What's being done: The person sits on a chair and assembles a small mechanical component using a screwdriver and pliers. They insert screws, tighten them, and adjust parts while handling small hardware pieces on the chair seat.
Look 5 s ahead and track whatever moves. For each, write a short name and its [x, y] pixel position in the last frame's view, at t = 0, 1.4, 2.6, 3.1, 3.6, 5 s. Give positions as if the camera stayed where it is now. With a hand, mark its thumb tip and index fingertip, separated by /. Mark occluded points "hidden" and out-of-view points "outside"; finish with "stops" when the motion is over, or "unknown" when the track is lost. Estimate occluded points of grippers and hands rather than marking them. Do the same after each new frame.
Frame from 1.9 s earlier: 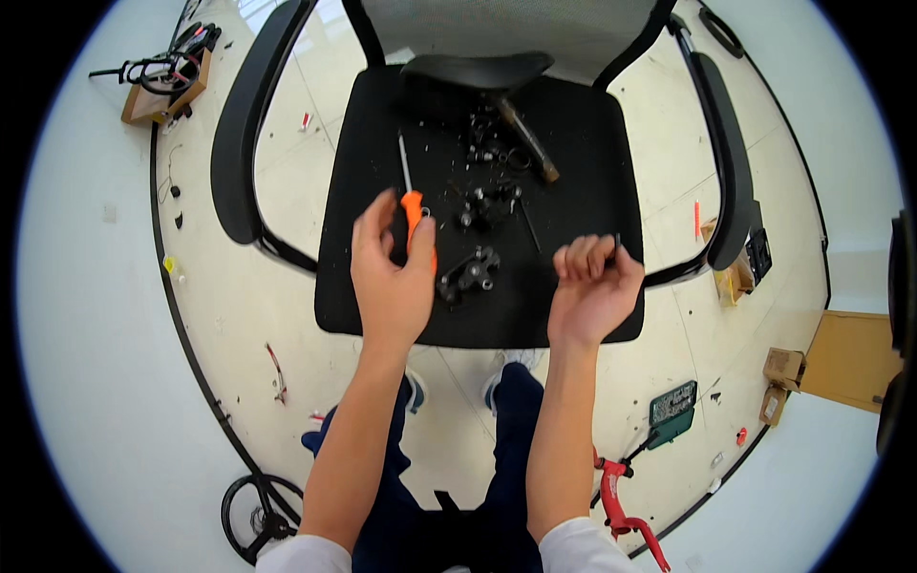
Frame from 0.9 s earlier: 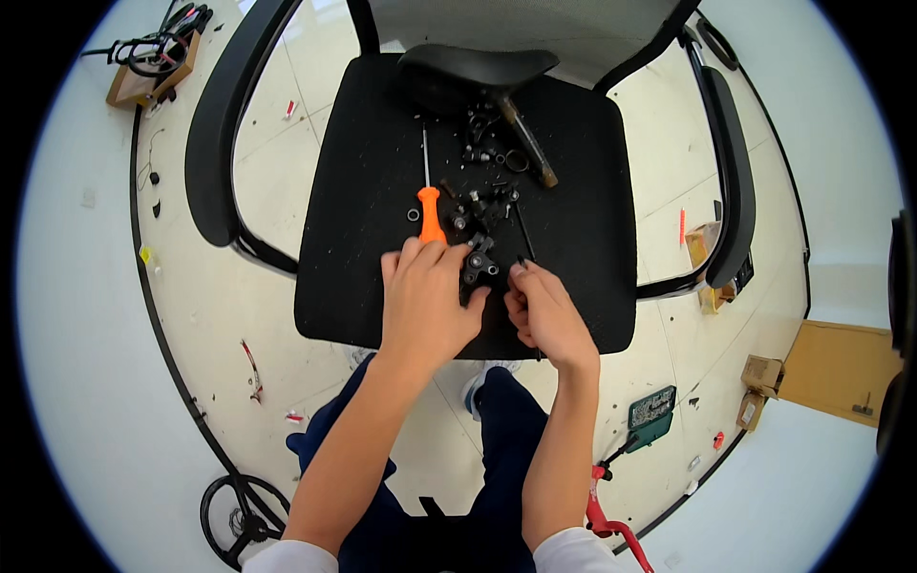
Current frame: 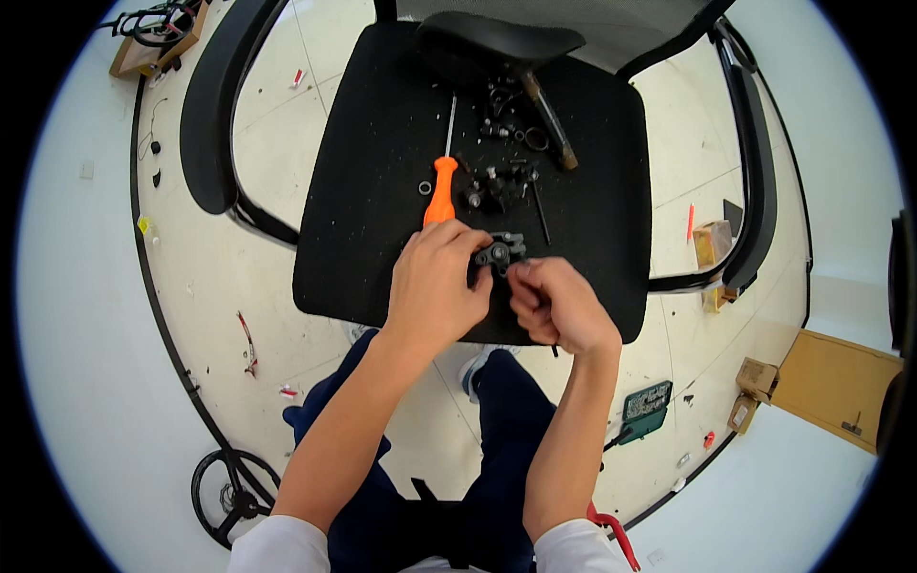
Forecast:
black bicycle brake caliper: [497, 254] [516, 293] [514, 267] [518, 265] [518, 264] [501, 273]
black hex key: [536, 305] hidden [551, 250] [574, 254] [570, 254] [538, 277]
left hand: [477, 273]/[484, 249] [497, 301]/[519, 280] [504, 265]/[507, 252] [510, 259]/[509, 245] [507, 262]/[510, 248] [512, 275]/[511, 257]
right hand: [520, 274]/[544, 305] [515, 294]/[514, 325] [575, 255]/[563, 256] [593, 249]/[575, 253] [589, 253]/[572, 258] [559, 287]/[555, 291]

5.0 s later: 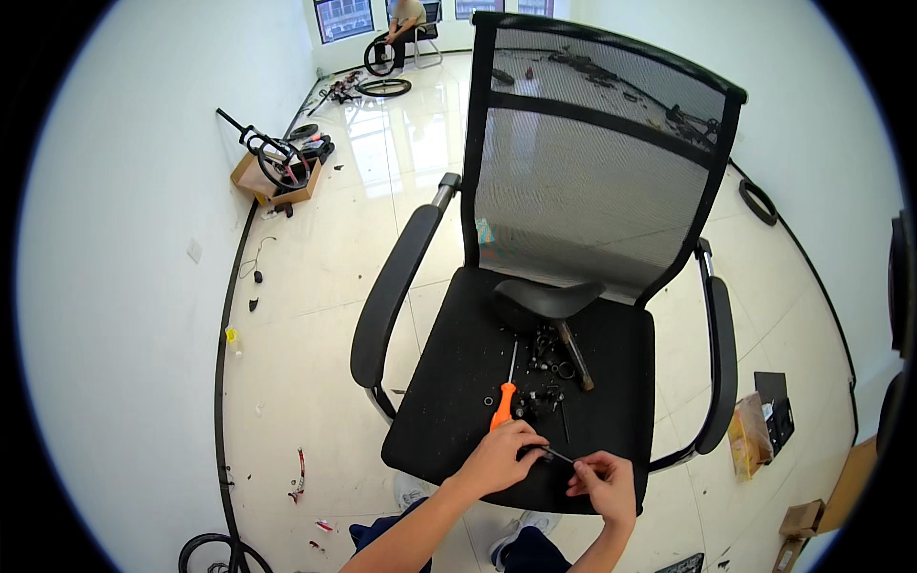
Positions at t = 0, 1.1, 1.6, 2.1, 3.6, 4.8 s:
black bicycle brake caliper: [536, 453] hidden hidden outside outside outside
black hex key: [563, 457] hidden hidden hidden hidden outside
left hand: [544, 454]/[544, 442] [472, 560]/[481, 529] outside outside outside outside
right hand: [578, 464]/[575, 467] [475, 530]/[472, 517] outside outside outside outside

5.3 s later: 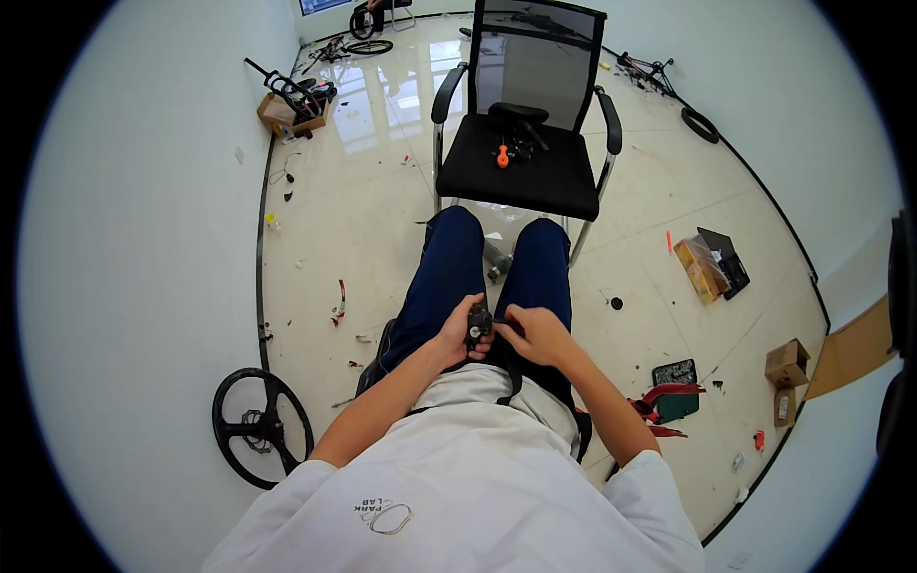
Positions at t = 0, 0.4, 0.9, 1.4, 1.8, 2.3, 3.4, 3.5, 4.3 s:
black bicycle brake caliper: [479, 324] [478, 322] [466, 311] [467, 315] [465, 310] [475, 318] [470, 320] [471, 322] [482, 318]
black hex key: [500, 321] [494, 331] [481, 323] [484, 326] [483, 310] [491, 312] hidden hidden hidden
left hand: [480, 293]/[489, 329] [473, 291]/[486, 316] [449, 279]/[467, 299] [456, 278]/[469, 307] [455, 272]/[474, 305] [471, 280]/[486, 315] [474, 289]/[479, 315] [476, 290]/[481, 315] [472, 306]/[491, 309]
right hand: [500, 329]/[514, 326] [488, 341]/[491, 341] [480, 321]/[477, 334] [486, 328]/[479, 335] [485, 316]/[479, 327] [491, 319]/[490, 324] [481, 322]/[478, 335] [483, 320]/[481, 334] [484, 325]/[494, 312]

